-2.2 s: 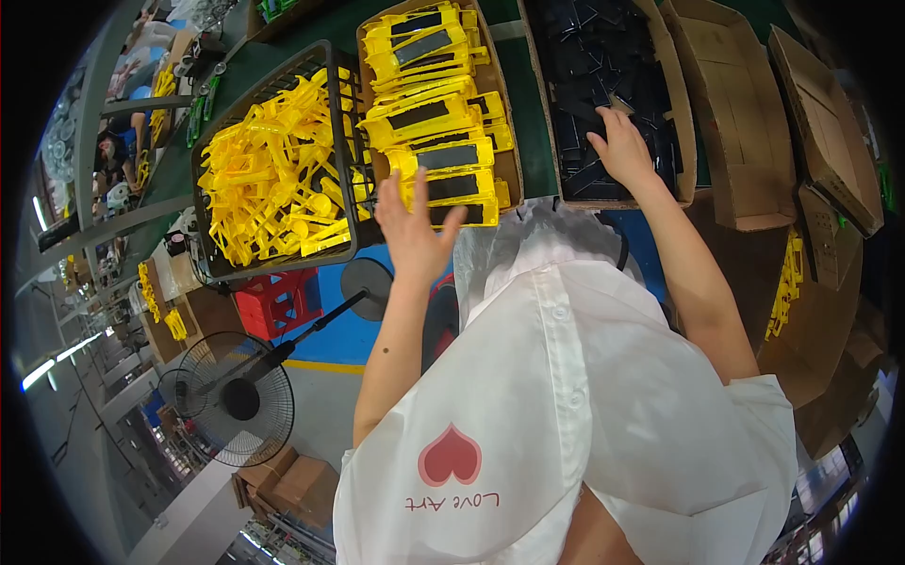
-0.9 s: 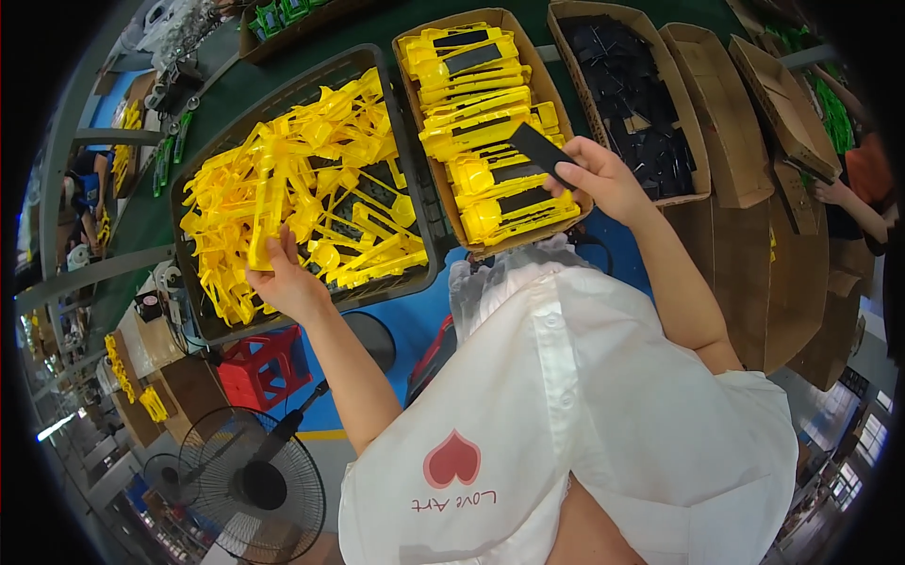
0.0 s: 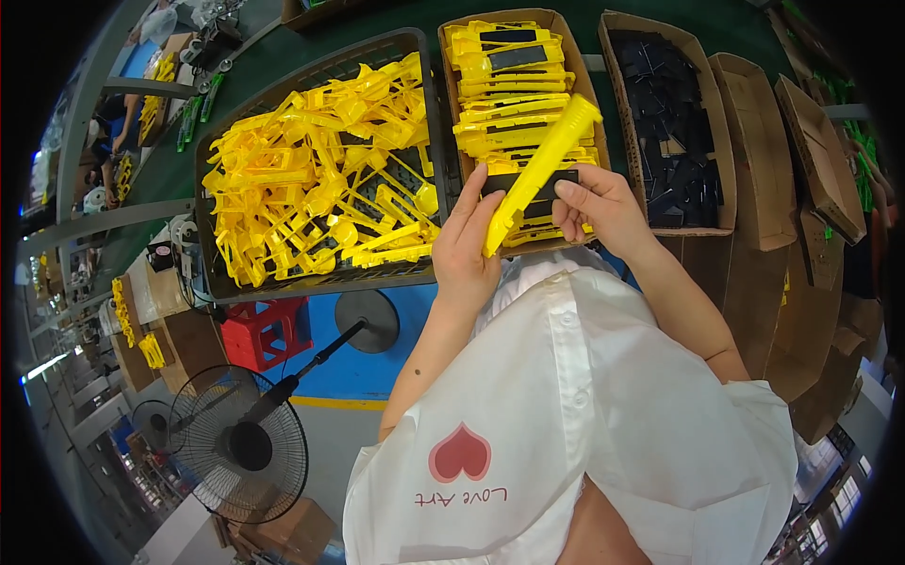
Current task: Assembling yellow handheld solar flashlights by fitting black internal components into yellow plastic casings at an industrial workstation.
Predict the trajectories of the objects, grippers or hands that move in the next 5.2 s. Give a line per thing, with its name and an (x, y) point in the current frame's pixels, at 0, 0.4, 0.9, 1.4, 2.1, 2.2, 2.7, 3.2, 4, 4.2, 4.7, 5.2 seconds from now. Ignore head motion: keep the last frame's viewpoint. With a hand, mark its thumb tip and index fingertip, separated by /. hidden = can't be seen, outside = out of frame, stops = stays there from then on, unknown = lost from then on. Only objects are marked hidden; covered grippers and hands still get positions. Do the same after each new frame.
yellow flashlight casing: (539, 172) (450, 161) (420, 165) (463, 167) (519, 212) (518, 216) (521, 215) (532, 205) (515, 85) (535, 91) stops
black solar panel: (530, 184) (539, 166) (559, 163) (564, 185) (544, 217) (540, 218) (535, 208) (540, 206) (525, 88) (542, 90) stops
left hand: (487, 223)/(497, 193) (438, 219)/(455, 217) (436, 229)/(441, 279) (463, 231)/(471, 285) (492, 236)/(496, 221) (490, 234)/(495, 220) (492, 222)/(496, 216) (523, 227)/(500, 221) (527, 99)/(518, 71) (517, 108)/(509, 84) (381, 134)/(360, 111) (283, 163)/(242, 179)
right hand: (562, 185)/(557, 197) (573, 167)/(561, 165) (598, 160)/(585, 173) (596, 179)/(593, 191) (570, 209)/(587, 219) (566, 208)/(585, 220) (552, 198)/(575, 197) (550, 201)/(578, 185) (634, 160)/(648, 158) (646, 165)/(660, 164) (661, 189)/(674, 189) (671, 191)/(681, 192)

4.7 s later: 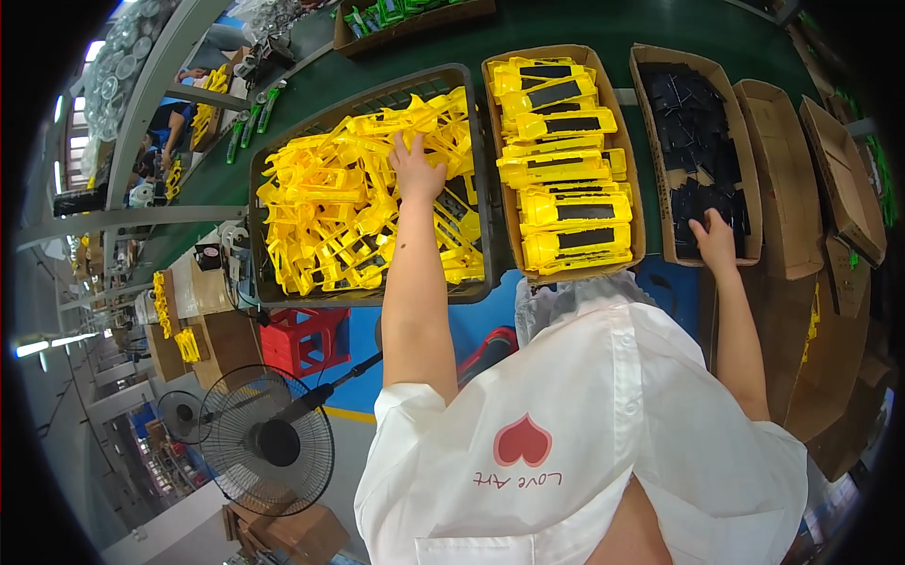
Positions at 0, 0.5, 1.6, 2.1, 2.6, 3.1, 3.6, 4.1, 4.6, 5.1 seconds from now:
yellow flashlight casing: hidden hidden hidden (398, 127) (412, 176) (523, 223) (567, 255) (576, 239) (477, 178) (573, 183)
black solar panel: hidden hidden hidden hidden hidden (701, 200) (677, 244) (657, 204) (634, 210) (600, 215)
left hand: (435, 160)/(416, 136) (341, 179)/(299, 189) (375, 237)/(350, 249) (433, 140)/(404, 132) (365, 166)/(363, 156) (436, 243)/(433, 242) (486, 259)/(478, 258) (518, 242)/(516, 227) (460, 227)/(466, 218) (552, 229)/(557, 215)
right hand: (694, 222)/(706, 222) (703, 224)/(712, 225) (699, 223)/(709, 223) (698, 221)/(709, 222) (697, 223)/(707, 221) (696, 203)/(688, 196) (669, 261)/(657, 235) (659, 202)/(651, 201) (628, 219)/(621, 213) (609, 223)/(610, 236)

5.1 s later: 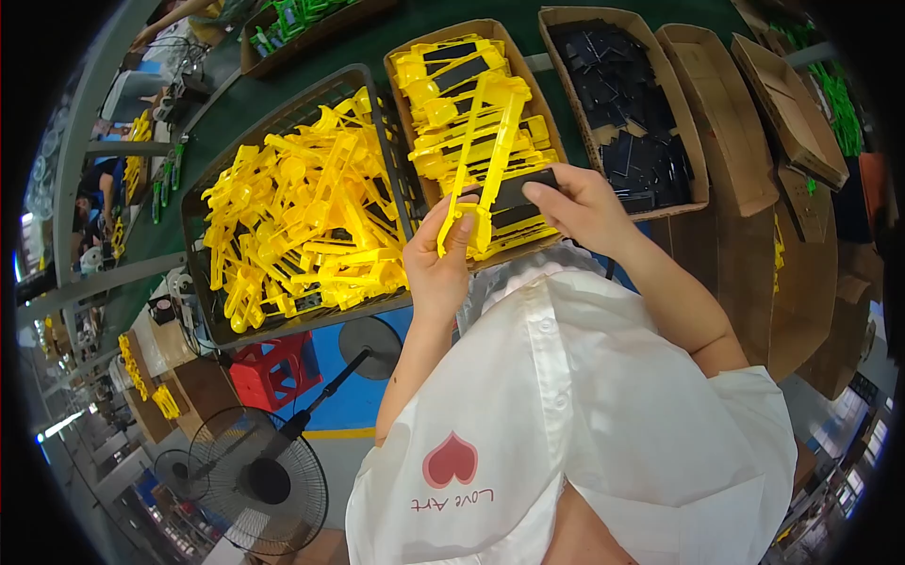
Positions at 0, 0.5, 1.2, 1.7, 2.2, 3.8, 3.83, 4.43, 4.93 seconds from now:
yellow flashlight casing: (482, 162) (496, 150) (474, 214) (478, 215) (502, 205) hidden hidden hidden hidden
black solar panel: (518, 189) (506, 191) (496, 208) (491, 207) (513, 208) hidden hidden hidden hidden
yellow flashlight casing: hidden hidden hidden hidden hidden (288, 214) (288, 214) (522, 164) (518, 205)
black solar panel: hidden hidden hidden hidden hidden (666, 146) (665, 147) (554, 166) (539, 206)
left hand: (468, 216)/(472, 199) (468, 228)/(462, 182) (433, 229)/(435, 216) (450, 225)/(452, 216) (499, 219)/(480, 219) (295, 222)/(291, 223) (286, 227)/(282, 229) (500, 214)/(514, 195) (484, 222)/(483, 209)
right hand: (528, 196)/(534, 209) (527, 201)/(519, 213) (530, 190)/(539, 207) (516, 194)/(541, 191) (526, 202)/(549, 186) (651, 146)/(662, 148) (650, 142)/(660, 145) (541, 182)/(543, 179) (567, 197)/(570, 211)

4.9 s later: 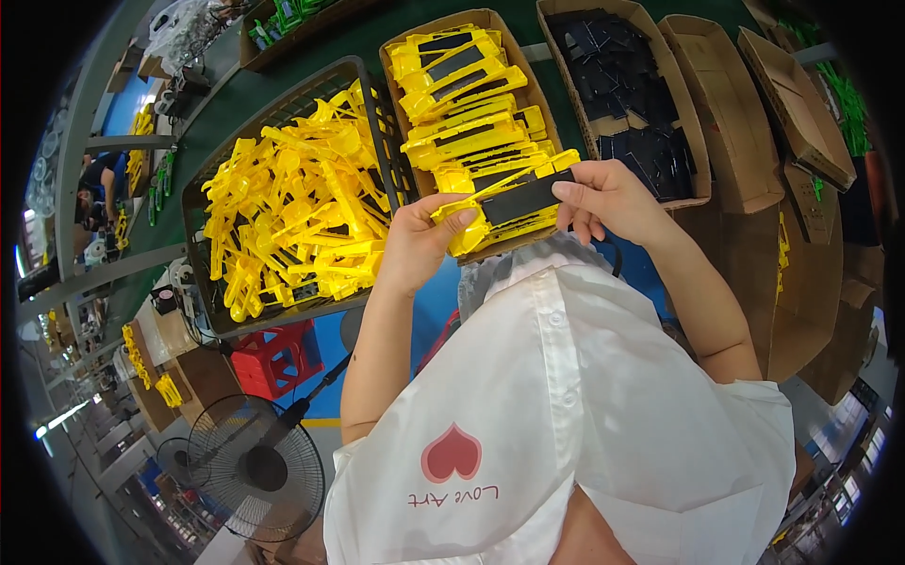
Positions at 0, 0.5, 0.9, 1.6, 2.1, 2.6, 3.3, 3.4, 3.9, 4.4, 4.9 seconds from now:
yellow flashlight casing: (506, 196) (497, 192) (507, 196) (441, 190) (470, 192) (485, 133) (483, 149) stops
black solar panel: (527, 198) (512, 189) (514, 199) (439, 181) (465, 180) (487, 136) (490, 146) stops
yellow flashlight casing: hidden hidden hidden hidden hidden hidden hidden hidden (334, 125) (409, 135) (471, 149)
black solar panel: hidden hidden hidden hidden hidden hidden hidden hidden hidden (558, 143) (542, 178)
left hand: (472, 214)/(472, 201) (467, 208)/(466, 199) (493, 222)/(475, 213) (441, 167)/(447, 187) (464, 169)/(470, 185) (475, 139)/(462, 143) (448, 150)/(428, 125) (356, 164)/(334, 152) (344, 148)/(334, 135) (400, 190)/(427, 167) (439, 207)/(459, 189)
right hand: (556, 188)/(560, 203) (536, 189)/(555, 189) (531, 190)/(552, 175) (608, 154)/(582, 170) (641, 188)/(623, 201) (641, 169)/(642, 174) (614, 184)/(631, 169) (615, 186)/(630, 176) (598, 175)/(601, 183) (555, 144)/(543, 136) (567, 175)/(564, 179)

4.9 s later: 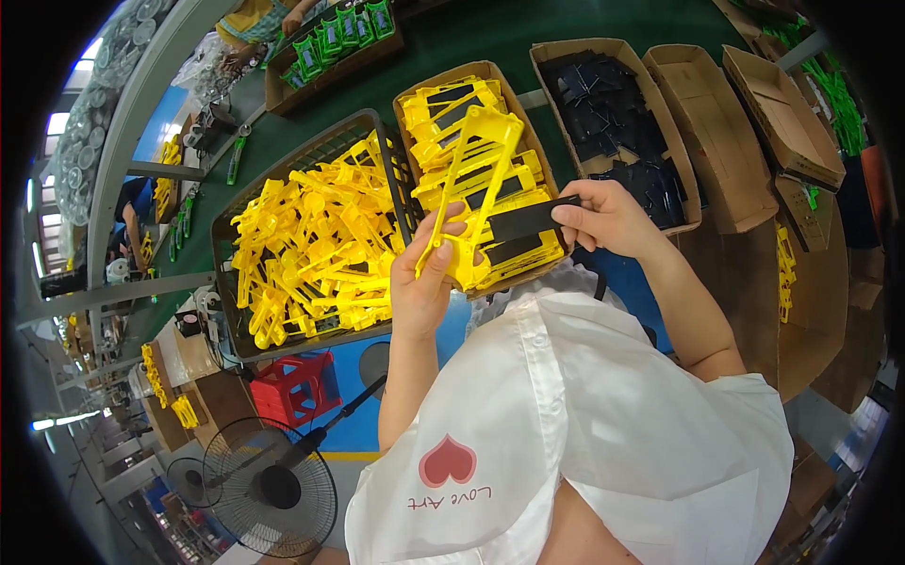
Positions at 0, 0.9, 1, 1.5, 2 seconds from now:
yellow flashlight casing: (471, 195) (470, 223) (490, 237) (492, 244) (500, 228)
black solar panel: (534, 218) (520, 228) (513, 233) (505, 236) (508, 227)
left hand: (445, 245)/(462, 229) (438, 247)/(437, 234) (452, 250)/(454, 240) (465, 253)/(466, 246) (471, 244)/(464, 229)
right hand: (556, 213)/(554, 217) (541, 220)/(543, 227) (533, 222)/(534, 226) (517, 229)/(537, 232) (515, 219)/(536, 199)

